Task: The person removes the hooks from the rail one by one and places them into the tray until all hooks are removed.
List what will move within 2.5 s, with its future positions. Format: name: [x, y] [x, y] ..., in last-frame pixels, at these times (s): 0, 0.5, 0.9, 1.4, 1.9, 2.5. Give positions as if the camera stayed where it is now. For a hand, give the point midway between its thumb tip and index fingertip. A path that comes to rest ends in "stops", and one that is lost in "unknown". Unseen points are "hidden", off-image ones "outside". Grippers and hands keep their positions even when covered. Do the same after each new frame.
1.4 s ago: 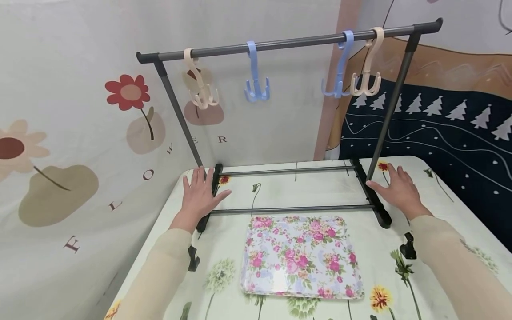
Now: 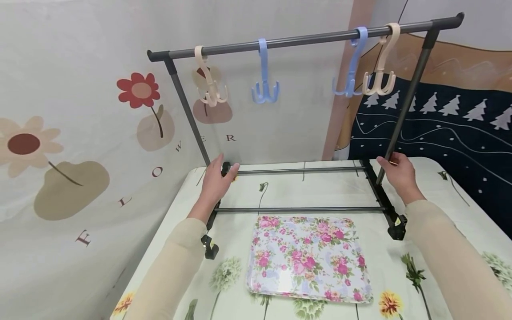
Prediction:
left hand: [222, 159] [215, 150] [200, 127] [193, 87] [196, 70] [199, 68]

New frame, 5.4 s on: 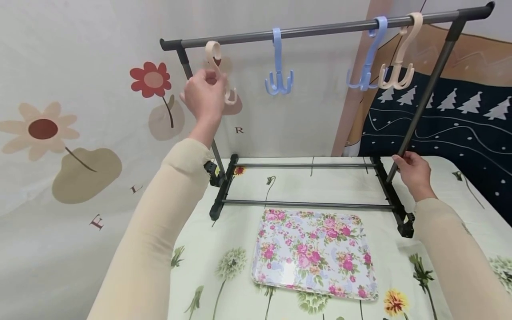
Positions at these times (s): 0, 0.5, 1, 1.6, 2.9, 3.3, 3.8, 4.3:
beige plastic hook: [219, 75] [235, 97] [264, 126] [292, 155] [336, 201] [342, 214] [343, 220] [343, 221]
left hand: [213, 72] [229, 98] [260, 128] [290, 155] [334, 202] [340, 213] [341, 219] [336, 215]

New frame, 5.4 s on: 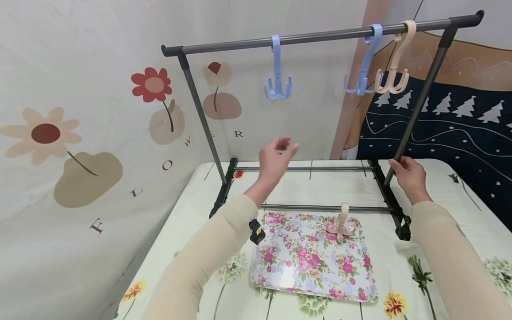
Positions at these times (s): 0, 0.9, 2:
left hand: [289, 142] [265, 80] [268, 60]

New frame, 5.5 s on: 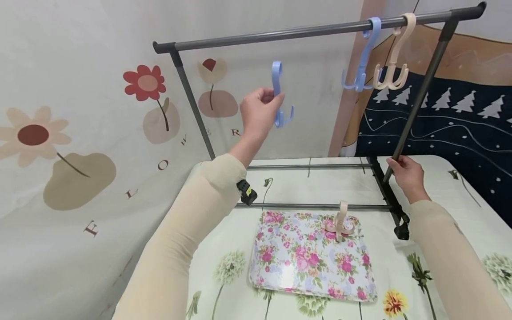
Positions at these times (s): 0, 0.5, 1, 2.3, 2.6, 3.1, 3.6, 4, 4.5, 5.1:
blue plastic hook: [278, 96] [282, 127] [286, 150] [294, 194] [294, 203] [295, 214] [296, 221] stops
left hand: [274, 94] [279, 125] [282, 148] [290, 193] [290, 201] [291, 213] [290, 220] [280, 204] [249, 171] [209, 151]

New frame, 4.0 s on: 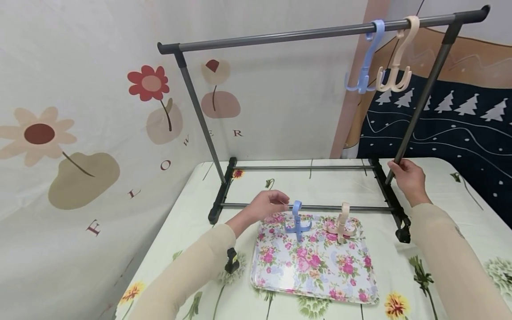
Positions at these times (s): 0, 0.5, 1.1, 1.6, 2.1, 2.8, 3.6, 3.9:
left hand: [282, 205] [251, 172] [211, 151] [202, 144] stops
right hand: [386, 162] [386, 162] [385, 162] [385, 162] [395, 156] [419, 111] [410, 58] [403, 52]

